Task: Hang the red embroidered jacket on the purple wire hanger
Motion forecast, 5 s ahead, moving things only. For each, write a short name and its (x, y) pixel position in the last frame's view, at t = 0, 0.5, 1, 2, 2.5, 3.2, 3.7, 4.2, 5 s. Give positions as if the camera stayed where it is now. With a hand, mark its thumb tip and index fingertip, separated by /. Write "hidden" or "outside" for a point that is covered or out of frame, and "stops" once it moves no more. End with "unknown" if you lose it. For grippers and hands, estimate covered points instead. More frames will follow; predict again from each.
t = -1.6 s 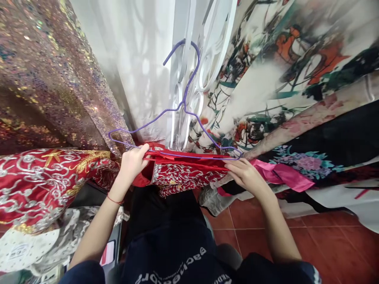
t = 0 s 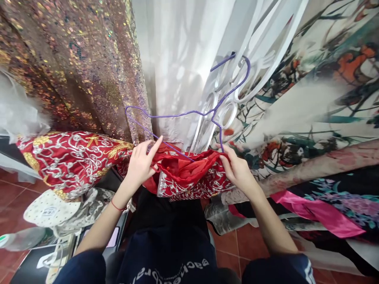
red embroidered garment: (189, 175) (187, 173) (188, 173) (176, 161) (177, 161) (192, 159) (190, 161) (181, 151) (183, 169)
purple wire hanger: (213, 115) (212, 113) (214, 114) (211, 115) (211, 114) (221, 112) (221, 115) stops
left hand: (157, 159)/(162, 139) (157, 208)/(165, 187) (157, 171)/(151, 179) (124, 109)/(123, 113) (126, 109)/(125, 113) (161, 112)/(158, 117) (156, 132)/(158, 112) (156, 133)/(151, 137) (156, 137)/(158, 140)
right hand: (221, 158)/(216, 142) (218, 153)/(213, 144) (223, 152)/(219, 148) (219, 155)/(216, 152) (215, 158)/(215, 157) (229, 148)/(228, 143) (206, 158)/(207, 155) (183, 160)/(174, 159) (169, 142)/(163, 145)

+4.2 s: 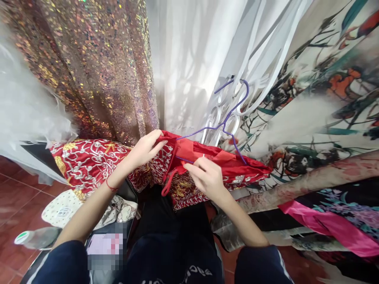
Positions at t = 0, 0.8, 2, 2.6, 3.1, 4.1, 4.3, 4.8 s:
red embroidered garment: (188, 158) (190, 174) (200, 166) (207, 167) (187, 168) (201, 166) stops
left hand: (166, 141)/(161, 145) (166, 144)/(167, 147) (167, 141)/(164, 146) (173, 143)/(172, 145) (173, 141)/(170, 145) (183, 141)/(179, 138) (184, 141)/(180, 140) (184, 142)/(181, 141)
right hand: (189, 166)/(181, 165) (177, 149)/(171, 151) (166, 178)/(166, 184) (178, 170)/(175, 169) (195, 153)/(187, 148) (168, 178)/(167, 177) (166, 173)/(165, 173) (169, 169)/(166, 174)

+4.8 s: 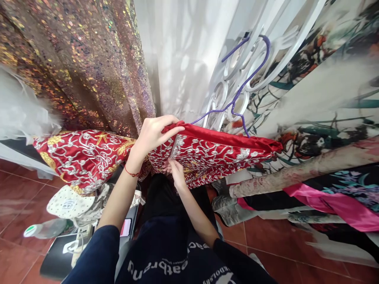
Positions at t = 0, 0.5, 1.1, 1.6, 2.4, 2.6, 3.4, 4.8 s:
red embroidered garment: (203, 153) (202, 154) (203, 156) (204, 156) (205, 155) (206, 156) (209, 158) (203, 151)
left hand: (183, 129)/(179, 128) (183, 131)/(179, 129) (183, 131)/(179, 130) (184, 131)/(179, 130) (184, 131)/(179, 130) (184, 131)/(179, 131) (176, 124)/(175, 129) (143, 155)/(147, 157)
right hand: (168, 158)/(166, 164) (170, 159)/(167, 161) (166, 164)/(168, 167) (168, 165)/(169, 168) (168, 162)/(168, 164) (171, 157)/(168, 159) (174, 145)/(172, 148) (164, 155)/(164, 152)

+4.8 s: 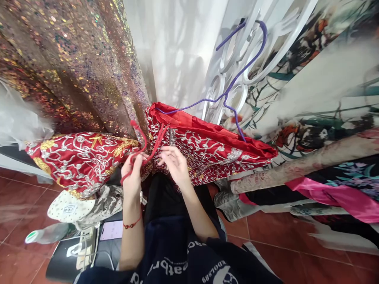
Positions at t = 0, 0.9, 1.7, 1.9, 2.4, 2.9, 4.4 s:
left hand: (141, 155)/(145, 157) (169, 170)/(164, 166) (162, 165)/(171, 160) (163, 165)/(171, 156) (162, 160)/(168, 150) (165, 149)/(158, 143) (139, 161)/(168, 153)
right hand: (162, 155)/(162, 151) (168, 156)/(168, 156) (166, 157)/(168, 161) (166, 154)/(166, 160) (174, 150)/(170, 153) (166, 156)/(170, 156) (168, 159)/(169, 158)

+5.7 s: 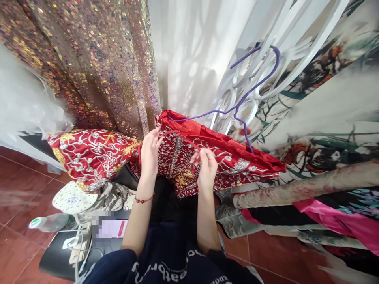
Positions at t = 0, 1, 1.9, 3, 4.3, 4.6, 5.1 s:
red embroidered garment: (198, 148) (215, 157) (219, 159) (193, 156) (213, 157) stops
left hand: (150, 134)/(156, 132) (161, 133)/(165, 133) (182, 153)/(178, 152) (158, 128)/(157, 128) (171, 136)/(172, 133) (170, 138)/(171, 136) (169, 143)/(170, 141)
right hand: (202, 150)/(197, 153) (194, 133)/(189, 136) (184, 146)/(178, 143) (199, 140)/(194, 139) (179, 143)/(182, 142) (179, 140)/(180, 140) (174, 137)/(179, 143)

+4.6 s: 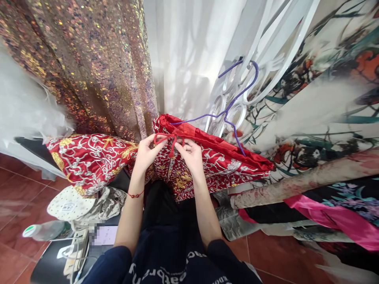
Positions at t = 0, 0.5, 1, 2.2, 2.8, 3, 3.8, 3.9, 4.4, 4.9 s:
red embroidered garment: (207, 159) (206, 159) (204, 159) (211, 160) (210, 160) (207, 160) (190, 162) (190, 161) (202, 161) (203, 164)
left hand: (167, 142)/(168, 139) (166, 146)/(167, 144) (161, 150)/(163, 147) (180, 137)/(178, 138) (174, 135)/(176, 136) (170, 137)/(173, 140) (155, 120)/(154, 132) (154, 119)/(154, 131) (167, 127)/(170, 123) (166, 135)/(161, 136)
right hand: (176, 143)/(176, 143) (171, 140)/(175, 146) (172, 140)/(176, 147) (199, 137)/(191, 141) (197, 149)/(190, 153) (186, 139)/(179, 147) (194, 146)/(191, 149) (194, 146)/(190, 149) (247, 166)/(252, 162) (273, 149)/(272, 146)

